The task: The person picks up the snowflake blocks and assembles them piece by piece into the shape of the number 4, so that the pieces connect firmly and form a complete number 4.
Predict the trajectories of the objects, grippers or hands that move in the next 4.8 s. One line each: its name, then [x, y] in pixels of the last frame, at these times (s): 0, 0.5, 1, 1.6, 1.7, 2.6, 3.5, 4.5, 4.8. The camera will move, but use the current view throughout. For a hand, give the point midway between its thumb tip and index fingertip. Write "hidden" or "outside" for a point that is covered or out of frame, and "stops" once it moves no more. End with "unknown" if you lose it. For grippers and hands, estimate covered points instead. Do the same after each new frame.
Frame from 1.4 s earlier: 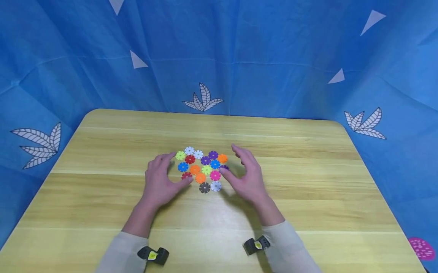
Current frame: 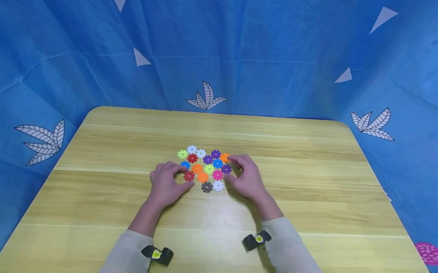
red snowflake block: [189, 176] [189, 176] [190, 177] [191, 177] [191, 177] [191, 176] [189, 173] [195, 167] [196, 166]
left hand: [193, 176] [193, 176] [192, 177] [195, 178] [195, 178] [193, 176] [190, 171] [195, 167] [197, 165]

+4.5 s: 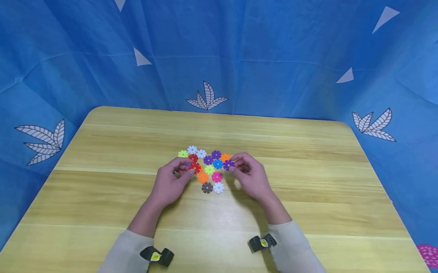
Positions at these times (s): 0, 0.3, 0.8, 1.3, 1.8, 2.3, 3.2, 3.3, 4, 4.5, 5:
red snowflake block: [195, 168] [197, 167] [199, 169] [202, 170] [203, 170] [204, 171] [204, 174] stops
purple snowflake block: [229, 165] [226, 165] [219, 165] [215, 166] [215, 167] [215, 168] [214, 170] stops
left hand: [195, 167] [197, 166] [200, 167] [203, 167] [202, 167] [204, 167] [208, 174] stops
right hand: [232, 165] [230, 165] [223, 165] [219, 167] [218, 167] [218, 168] [218, 169] [218, 169] [218, 173] stops

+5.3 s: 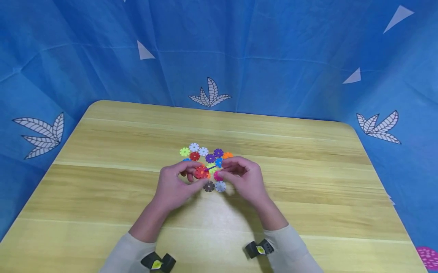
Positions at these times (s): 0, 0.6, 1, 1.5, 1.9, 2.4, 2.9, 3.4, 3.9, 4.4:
white snowflake block: [220, 186] [220, 186] [220, 186] [221, 186] [221, 187] [218, 186] [223, 179] [225, 173] [222, 171] [220, 171]
left hand: [208, 173] [205, 171] [203, 170] [200, 172] [199, 174] [199, 175] [201, 175] stops
right hand: [222, 169] [224, 175] [222, 185] [223, 187] [223, 188] [223, 186] [228, 181] [229, 174] [226, 172] [224, 171]

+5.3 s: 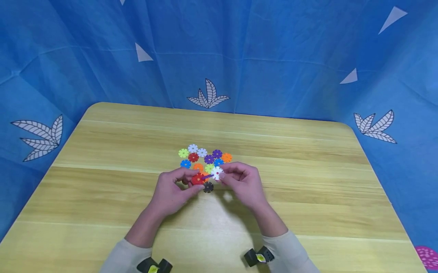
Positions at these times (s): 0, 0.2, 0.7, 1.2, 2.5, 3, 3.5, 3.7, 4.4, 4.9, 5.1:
red snowflake block: [198, 180] [197, 181] [196, 181] [190, 179] [181, 178] [181, 178] [182, 178] [182, 179] [184, 179] [188, 177] [189, 176]
purple snowflake block: [207, 177] [206, 178] [205, 178] [200, 176] [191, 175] [191, 175] [192, 175] [193, 176] [195, 176] [200, 175] [201, 174]
white snowflake block: [217, 174] [215, 175] [214, 175] [208, 173] [200, 171] [200, 172] [201, 172] [202, 173] [204, 174] [209, 173] [210, 172]
brown snowflake block: [208, 187] [208, 187] [208, 187] [208, 187] [208, 187] [208, 187] [209, 188] [210, 188] [218, 178] [226, 171] [227, 170]
left hand: [204, 180] [203, 181] [203, 181] [202, 177] [194, 176] [194, 176] [195, 176] [196, 177] [198, 178] [201, 177] [202, 177]
right hand: [222, 172] [220, 174] [218, 175] [214, 172] [211, 187] [210, 188] [212, 189] [214, 188] [222, 179] [229, 173] [231, 171]

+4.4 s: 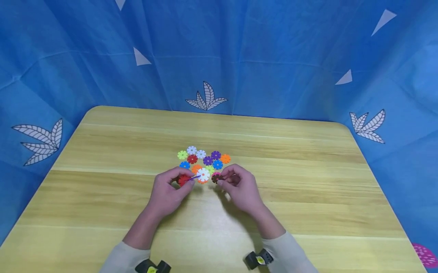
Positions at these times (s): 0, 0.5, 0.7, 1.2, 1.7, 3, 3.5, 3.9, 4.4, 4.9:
red snowflake block: [183, 180] [188, 178] [189, 177] [191, 177] [193, 178] [194, 180] [194, 183] [193, 181] [190, 183] [185, 183]
purple snowflake block: [194, 177] [199, 176] [200, 175] [202, 175] [204, 176] [204, 176] [203, 179] [202, 178] [197, 181] [192, 180]
white snowflake block: [203, 175] [208, 173] [209, 172] [211, 173] [214, 175] [214, 175] [213, 177] [211, 177] [206, 179] [200, 178]
brown snowflake block: [217, 178] [224, 172] [225, 170] [226, 170] [225, 172] [224, 173] [222, 173] [221, 174] [216, 175] [210, 173]
left hand: [197, 179] [200, 178] [201, 177] [204, 177] [207, 178] [210, 179] [209, 182] [213, 179] [212, 180] [206, 178]
right hand: [221, 180] [228, 173] [230, 172] [230, 172] [229, 173] [228, 173] [225, 174] stops

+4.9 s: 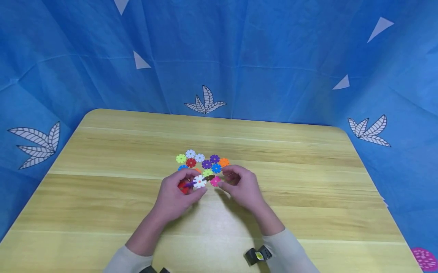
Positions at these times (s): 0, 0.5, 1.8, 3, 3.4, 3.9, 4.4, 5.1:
brown snowflake block: [209, 178] [206, 180] [208, 182] [210, 183] [210, 184] [208, 185] [207, 187] [205, 186]
right hand: [221, 177] [216, 180] [220, 179] [222, 181] [222, 182] [221, 185] [219, 187] [216, 185]

